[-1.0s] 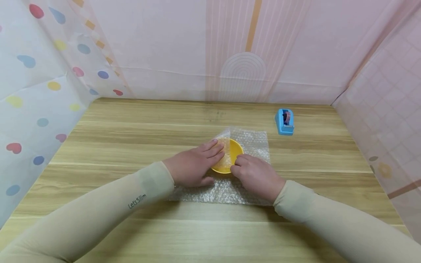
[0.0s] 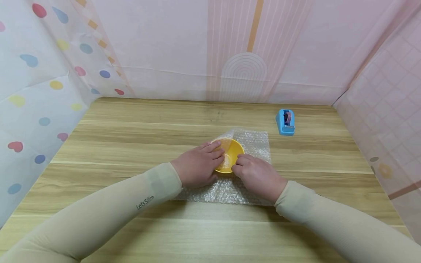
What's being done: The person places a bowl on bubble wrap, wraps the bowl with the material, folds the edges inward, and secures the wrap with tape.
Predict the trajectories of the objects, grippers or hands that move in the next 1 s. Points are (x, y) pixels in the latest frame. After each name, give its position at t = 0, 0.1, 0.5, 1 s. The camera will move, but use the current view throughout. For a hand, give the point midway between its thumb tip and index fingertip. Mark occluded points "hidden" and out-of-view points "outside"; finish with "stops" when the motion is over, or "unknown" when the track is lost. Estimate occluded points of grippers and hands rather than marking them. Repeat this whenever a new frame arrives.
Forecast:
right hand: (227, 170) (226, 170) (231, 158) (244, 138)

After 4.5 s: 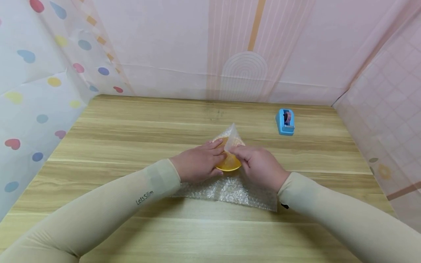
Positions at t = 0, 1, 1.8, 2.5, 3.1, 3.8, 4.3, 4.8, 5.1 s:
yellow plastic bowl: (229, 153) (229, 156) (229, 155) (230, 156) (229, 155) (231, 146) stops
left hand: (215, 163) (216, 158) (216, 159) (217, 161) (211, 150) (190, 157) (182, 160) (178, 155) (181, 151)
right hand: (221, 152) (217, 161) (226, 163) (220, 167) (219, 168) (220, 158) (222, 155) unknown

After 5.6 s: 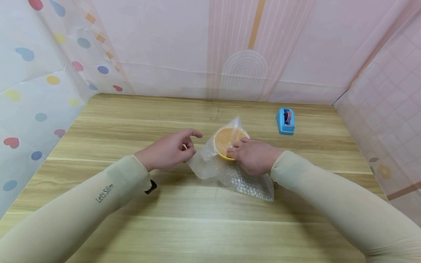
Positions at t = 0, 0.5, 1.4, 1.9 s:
left hand: (189, 143) (200, 137) (212, 140) unknown

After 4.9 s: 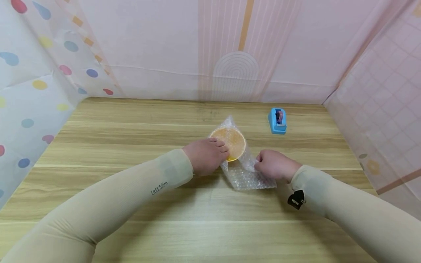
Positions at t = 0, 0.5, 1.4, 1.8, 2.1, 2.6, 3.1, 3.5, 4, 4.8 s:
clear bubble wrap sheet: (234, 156) (235, 156) (234, 155) (232, 153) (232, 152) (229, 149) (229, 148) (229, 147) stops
right hand: (246, 167) (244, 163) (242, 155) (241, 151) (239, 142) (240, 142) (229, 159) (228, 157) (224, 155) (223, 154)

